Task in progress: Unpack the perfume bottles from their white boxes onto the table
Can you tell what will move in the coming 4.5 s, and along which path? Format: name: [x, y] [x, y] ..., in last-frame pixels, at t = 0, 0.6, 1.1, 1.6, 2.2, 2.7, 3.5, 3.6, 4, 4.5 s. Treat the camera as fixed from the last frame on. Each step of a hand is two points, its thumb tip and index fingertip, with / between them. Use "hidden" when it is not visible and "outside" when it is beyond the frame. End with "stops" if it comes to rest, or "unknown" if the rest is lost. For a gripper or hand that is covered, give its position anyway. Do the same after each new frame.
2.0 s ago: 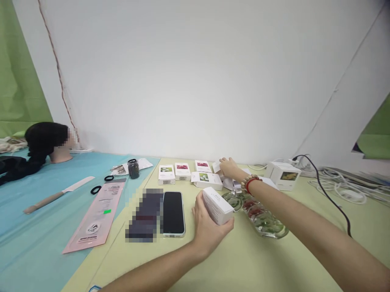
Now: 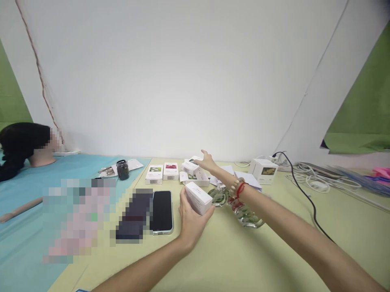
white perfume box with yellow picture: [198, 199] [203, 197] [204, 199] [202, 197] [211, 204] [218, 207] [206, 201] [205, 200] [202, 197] [202, 193]
gold bottle cap: hidden hidden hidden hidden hidden hidden [209, 192] [207, 189] [206, 180] [222, 157]
left hand: [211, 207]/[188, 186] [210, 205]/[204, 192] [212, 208]/[208, 197] [211, 206]/[200, 187] [217, 216]/[205, 190] [222, 221]/[208, 192] [215, 211]/[197, 187] [213, 208]/[195, 186] [211, 204]/[191, 185] [208, 203]/[189, 182]
right hand: [193, 159]/[195, 153] [206, 206]/[197, 193] [208, 206]/[201, 193] [210, 195]/[201, 179] [217, 200]/[207, 198] [214, 196]/[221, 202] [212, 198]/[209, 202] [207, 193]/[204, 197] [205, 179]/[200, 181] [221, 153]/[212, 155]

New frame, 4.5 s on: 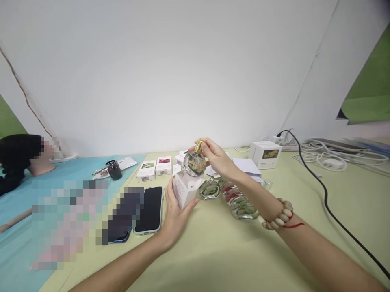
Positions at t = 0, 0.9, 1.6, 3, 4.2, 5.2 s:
white perfume box with yellow picture: [186, 189] [174, 189] stops
round glass perfume bottle: [195, 164] [185, 195] [199, 207] [198, 207] [200, 208] [201, 206]
gold bottle cap: [199, 147] [177, 179] [197, 186] [282, 185] [280, 186] [277, 185]
left hand: [194, 198]/[173, 178] [190, 196]/[180, 182] [207, 210]/[196, 202] [207, 210]/[198, 202] [206, 206]/[204, 199] [201, 219]/[201, 194]
right hand: [201, 142]/[195, 145] [179, 178]/[178, 179] [195, 195]/[202, 187] unknown

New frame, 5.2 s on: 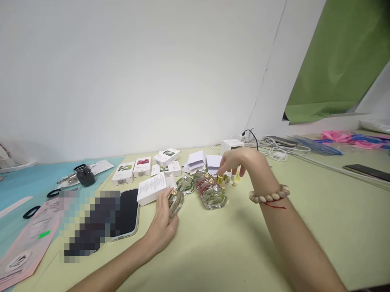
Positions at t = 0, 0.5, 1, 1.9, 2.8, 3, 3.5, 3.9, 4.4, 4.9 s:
white perfume box with yellow picture: [153, 188] [153, 188] [156, 187] [155, 177] [155, 180] [155, 179] [155, 176] [130, 159] [138, 165] [138, 166]
round glass perfume bottle: [175, 202] [185, 196] [187, 193] stops
white cardboard insert: hidden hidden hidden [168, 170] [163, 171] [161, 171] [157, 169] [193, 120] [219, 143] [221, 152]
left hand: [175, 214]/[175, 191] [178, 206]/[182, 204] [171, 201]/[170, 183] [147, 187]/[148, 177] [147, 187]/[144, 178] [147, 187]/[146, 176] [148, 184]/[146, 174] [130, 170]/[122, 164] [130, 172]/[134, 175] [132, 171]/[135, 173]
right hand: [218, 177]/[224, 173] [210, 179]/[218, 175] unknown

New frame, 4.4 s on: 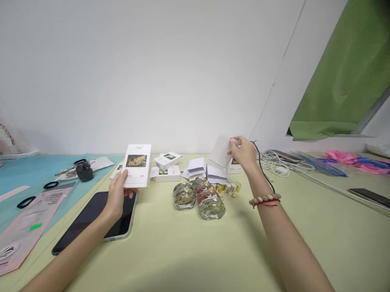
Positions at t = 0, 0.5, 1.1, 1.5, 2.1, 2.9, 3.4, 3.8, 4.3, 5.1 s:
white cardboard insert: [221, 152] [222, 161] [221, 164] [221, 166] [216, 168] stops
white perfume box with yellow picture: [235, 164] [235, 164] [235, 164] [235, 164] [235, 164] [238, 160] [235, 161] [231, 161] [215, 126] [151, 213]
left hand: [130, 172]/[133, 175] [131, 171]/[134, 174] [130, 175]/[129, 171] [137, 179]/[137, 172] [144, 180]/[144, 175] [142, 179]/[142, 177] [145, 181]/[145, 182] [155, 192]/[157, 195] [173, 223]/[175, 205] [168, 211]/[161, 198]
right hand: [232, 142]/[231, 140] [231, 148]/[235, 145] [231, 158]/[230, 157] [225, 161]/[223, 159] [226, 158]/[226, 157] [226, 157]/[226, 153] [231, 166]/[235, 154] [235, 166]/[236, 159] [219, 126]/[233, 112] [150, 214]/[150, 198]

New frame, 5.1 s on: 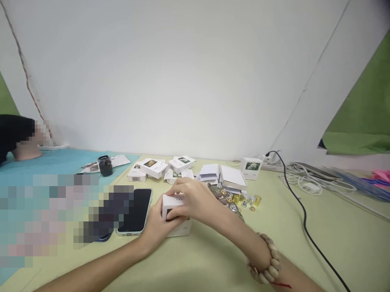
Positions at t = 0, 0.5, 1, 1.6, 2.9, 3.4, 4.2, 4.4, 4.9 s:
left hand: [184, 215]/[176, 201] [186, 214]/[178, 204] [187, 215]/[179, 203] [184, 216]/[177, 204] [185, 223]/[177, 206] [185, 224]/[177, 206] [184, 221]/[177, 205] [178, 217]/[175, 206] [188, 219]/[179, 205]
right hand: [168, 216]/[168, 200] [180, 213]/[180, 198] [181, 212]/[183, 197] [174, 216]/[183, 203] [177, 220]/[180, 200] [181, 219]/[182, 204] [181, 216]/[181, 202] [179, 212]/[177, 206] [187, 201]/[192, 212]

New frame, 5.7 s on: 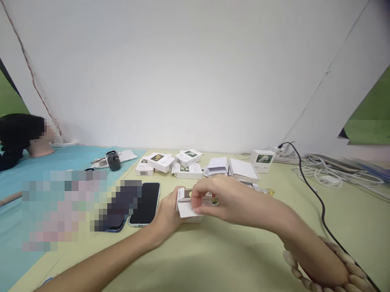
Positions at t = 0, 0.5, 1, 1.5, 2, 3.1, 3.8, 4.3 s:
white perfume box with yellow picture: [192, 206] [197, 210] [189, 201] [179, 186] [182, 191] [171, 181] [181, 184] [188, 195]
gold bottle cap: hidden [199, 205] [192, 187] [187, 172] [198, 158] [198, 215] [202, 218] [202, 218]
small gold collar ring: hidden hidden hidden hidden hidden [182, 253] [199, 203] hidden
left hand: [197, 211]/[190, 199] [201, 217]/[194, 205] [179, 198]/[191, 187] [168, 186]/[181, 171] [170, 195]/[182, 179] [176, 183]/[170, 174] [184, 193]/[177, 179] [191, 200]/[184, 188]
right hand: [201, 203]/[200, 209] [206, 208]/[214, 214] [196, 195]/[204, 199] [185, 177]/[187, 177] [201, 156]/[198, 160] [196, 221]/[199, 216] [203, 204]/[200, 205] [273, 177]/[275, 174]

